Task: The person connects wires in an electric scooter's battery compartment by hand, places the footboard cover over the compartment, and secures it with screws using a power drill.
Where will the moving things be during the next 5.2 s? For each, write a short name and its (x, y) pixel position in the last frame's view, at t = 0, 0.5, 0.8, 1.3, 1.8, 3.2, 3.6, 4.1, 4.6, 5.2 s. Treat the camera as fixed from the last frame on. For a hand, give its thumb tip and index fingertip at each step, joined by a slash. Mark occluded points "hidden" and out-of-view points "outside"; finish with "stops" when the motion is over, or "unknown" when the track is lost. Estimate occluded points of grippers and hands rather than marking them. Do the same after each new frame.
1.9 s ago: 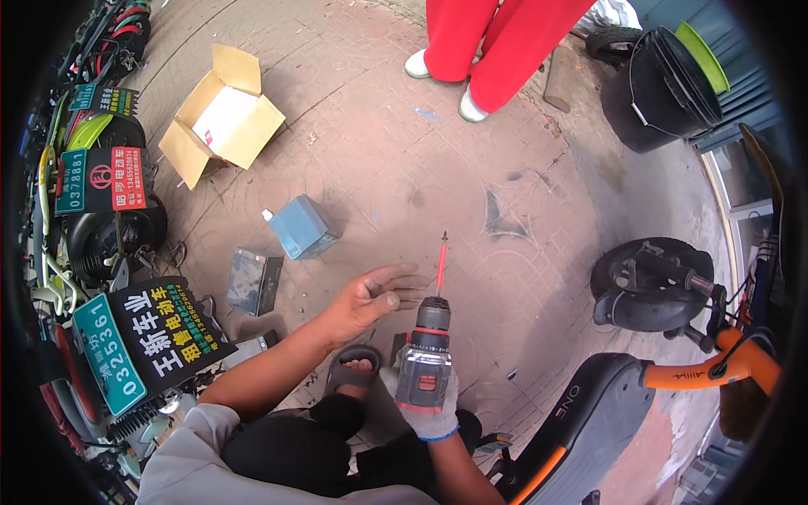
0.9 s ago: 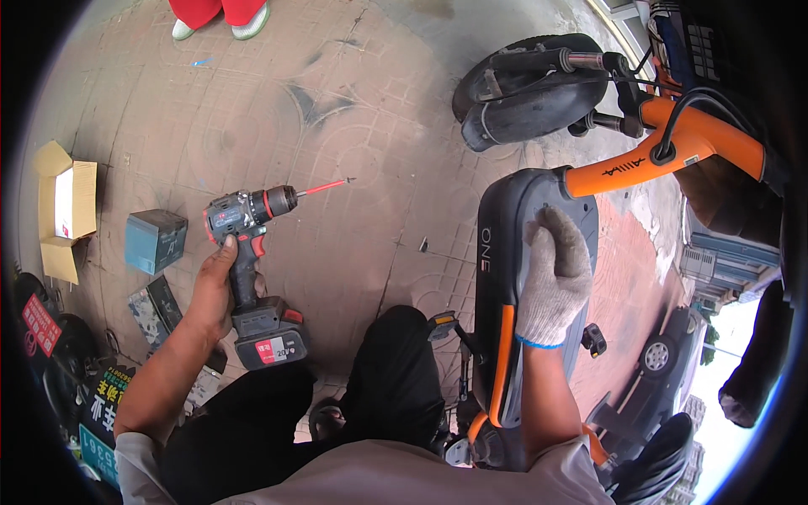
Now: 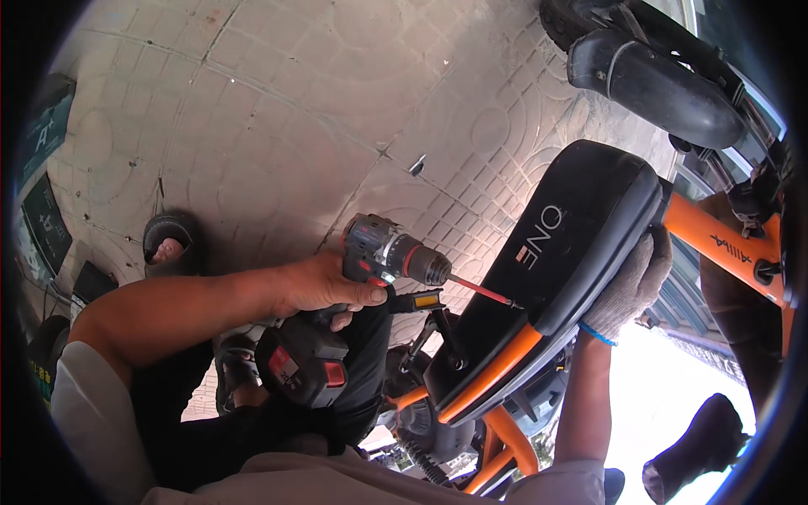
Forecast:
cordless power drill with red bit: (356, 280) (372, 276) (374, 274) (373, 272) (376, 267) (327, 233) (177, 95) (214, 33) stops
small screw: (518, 306) (534, 302) (535, 300) (534, 303) (534, 306) hidden hidden hidden hidden hidden
left hand: (387, 296)/(370, 298) (408, 286)/(392, 289) (416, 285)/(400, 289) (416, 283)/(401, 289) (417, 284)/(402, 282) (378, 246)/(347, 253) (191, 94)/(177, 101) (103, 155)/(102, 150) (90, 207)/(91, 199) (152, 270)/(148, 261)
right hand: (649, 239)/(659, 226) (652, 244)/(658, 227) (652, 245)/(658, 229) (650, 245)/(656, 228) (649, 244)/(656, 226) (643, 238)/(659, 225) (633, 228)/(654, 222) (633, 219)/(648, 211) (634, 213)/(647, 206) (634, 208)/(649, 202)

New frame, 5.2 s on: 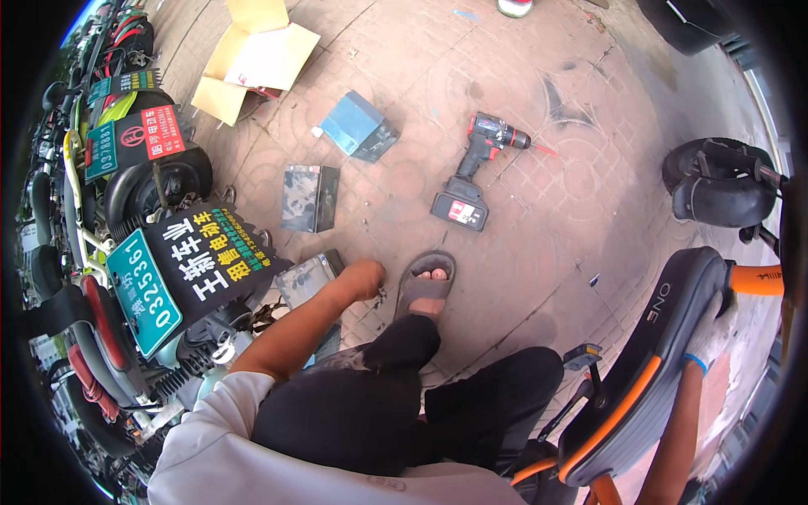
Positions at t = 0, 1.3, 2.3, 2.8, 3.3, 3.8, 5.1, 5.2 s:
cordless power drill with red bit: (476, 159) (476, 159) (478, 176) (491, 191) (496, 197) (517, 195) (651, 157) (654, 156)
small screw: hidden (518, 164) (591, 189) (610, 184) (621, 183) (636, 195) (709, 252) (707, 253)
left hand: (377, 292)/(375, 285) (520, 163)/(518, 159) (487, 182)/(480, 172) (510, 200)/(506, 192) (522, 213)/(515, 205) (544, 211)/(541, 196) (673, 182)/(667, 169) (674, 181)/(669, 169)
right hand: (721, 293)/(733, 290) (722, 317)/(739, 312) (603, 194)/(592, 192) (620, 191)/(612, 179) (631, 191)/(623, 178) (713, 285)/(707, 281) (720, 306)/(728, 294) (716, 307)/(727, 295)

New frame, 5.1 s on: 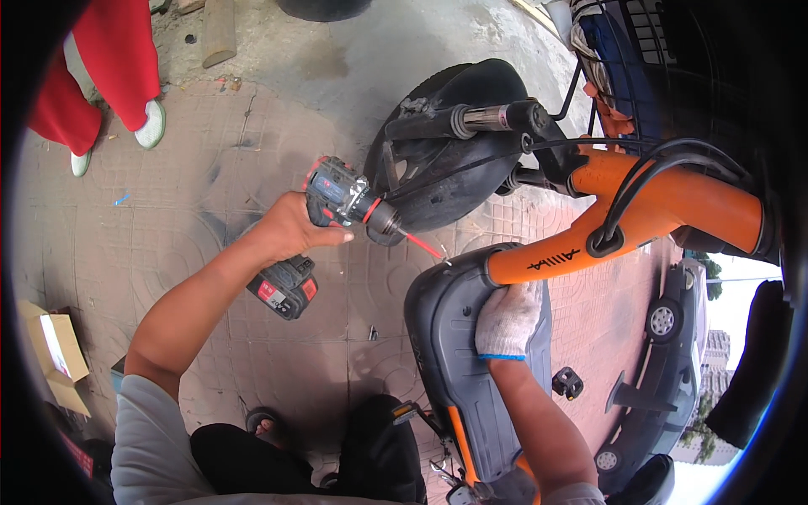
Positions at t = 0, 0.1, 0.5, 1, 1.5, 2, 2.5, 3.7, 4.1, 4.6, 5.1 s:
cordless power drill with red bit: (318, 221) (322, 217) (329, 217) (330, 214) (341, 198) (339, 201) (339, 204) (267, 325) stops
worn gray battery: (163, 427) (163, 427) (163, 427) (163, 427) (163, 427) (163, 427) (163, 427) (163, 427) (161, 410) (118, 383) (111, 378)
blue battery: (140, 371) (140, 371) (140, 371) (140, 371) (140, 371) (140, 371) (140, 371) (140, 371) (140, 371) (140, 371) (141, 352)
small screw: (447, 261) (446, 262) (441, 271) (437, 275) (439, 274) (441, 275) (441, 276) hidden hidden hidden hidden
left hand: (348, 240)/(340, 221) (349, 237)/(343, 218) (349, 239)/(344, 221) (346, 238)/(344, 217) (357, 224)/(354, 205) (349, 221)/(342, 208) (349, 223)/(342, 210) (235, 388)/(208, 365) (185, 418)/(161, 432) (108, 399)/(116, 409) (153, 369)/(112, 340)
right hand: (510, 285)/(515, 263) (505, 287)/(514, 264) (504, 289)/(516, 263) (502, 291)/(517, 261) (501, 290)/(514, 258) (503, 291)/(518, 258) (502, 291)/(519, 259) (521, 257)/(526, 241) (492, 266)/(504, 248) (480, 306)/(491, 282) (477, 320)/(488, 294)

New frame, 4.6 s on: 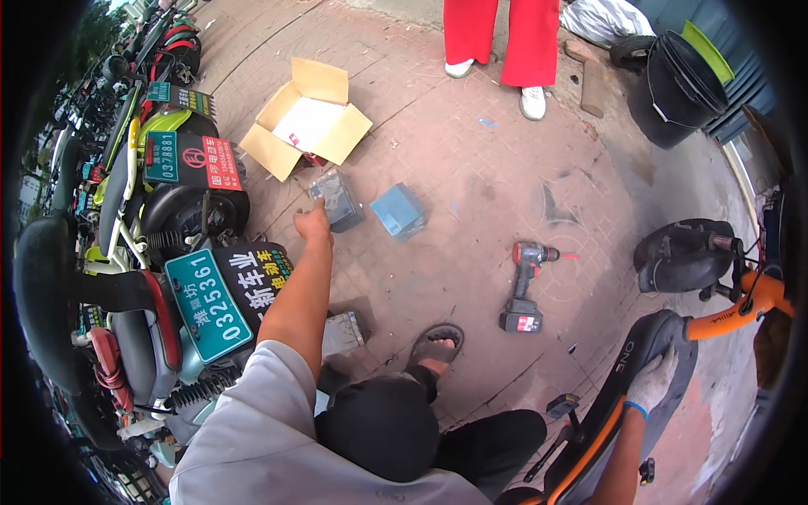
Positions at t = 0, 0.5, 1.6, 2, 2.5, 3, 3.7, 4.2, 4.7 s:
blue battery: (399, 211) (404, 207) (424, 136) stops
handful of small screws: hidden hidden hidden hidden (385, 365) (382, 359) (386, 353) (379, 382) (380, 370)
left hand: (319, 195)/(303, 209) (408, 224)/(399, 174) (342, 369)/(355, 335) (367, 358)/(366, 350) (385, 374)/(379, 364) (384, 363)/(379, 361) (390, 352)/(388, 349) (378, 372)/(376, 371) (387, 373)/(385, 371)

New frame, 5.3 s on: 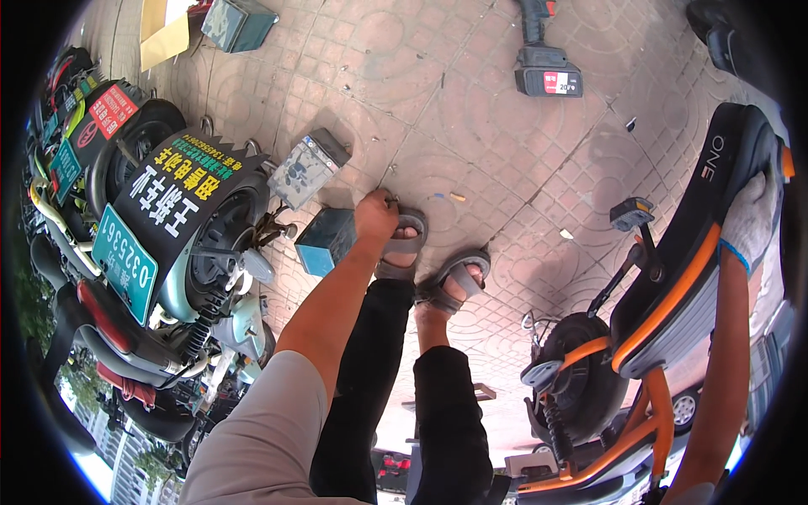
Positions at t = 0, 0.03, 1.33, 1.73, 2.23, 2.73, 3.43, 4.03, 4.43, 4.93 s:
cordless power drill with red bit: (538, 38) (538, 38) (523, 16) (498, 204) outside hidden outside outside outside outside
orange and black electric scooter: (707, 252) (707, 252) (707, 252) (707, 252) (707, 252) (707, 252) (707, 252) (707, 252) (706, 224) (706, 236)
left hand: (393, 200)/(389, 196) (393, 200)/(390, 196) (540, 44)/(509, 48) (512, 230)/(500, 234) outside unknown
right hand: (760, 173)/(770, 164) (761, 173)/(770, 164) (754, 172)/(769, 163) (746, 167)/(764, 162) outside/(381, 492) unknown

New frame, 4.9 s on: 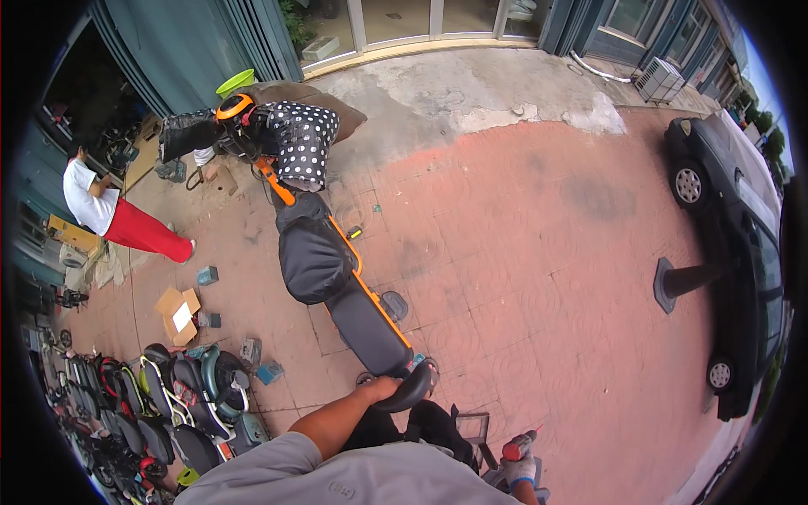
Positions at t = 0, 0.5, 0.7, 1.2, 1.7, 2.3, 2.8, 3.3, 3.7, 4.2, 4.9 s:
cordless power drill with red bit: (515, 454) (491, 466) (494, 468) (477, 420) (458, 403) (499, 340) (462, 235) (424, 143) (423, 121) (355, 139) (314, 204)
orange and black electric scooter: (313, 246) (310, 245) (298, 257) (291, 285) (293, 272) (283, 290) (270, 252) (278, 262) stops
left hand: (401, 379)/(400, 386) (383, 391)/(379, 395) (341, 412)/(338, 416) (297, 436)/(295, 437) (292, 401)/(297, 408) (221, 244)/(232, 257) (255, 215)/(270, 223) (269, 118)/(282, 117) (316, 157)/(314, 155) (327, 203)/(333, 200) (325, 240)/(326, 237)
right hand: (502, 459)/(517, 449) (474, 472)/(490, 465) (482, 477)/(498, 469) (465, 432)/(481, 413) (450, 410)/(459, 396) (489, 343)/(499, 336) (450, 226)/(457, 221) (394, 153)/(396, 149) (420, 134)/(420, 133) (360, 143)/(359, 140) (321, 207)/(317, 205)

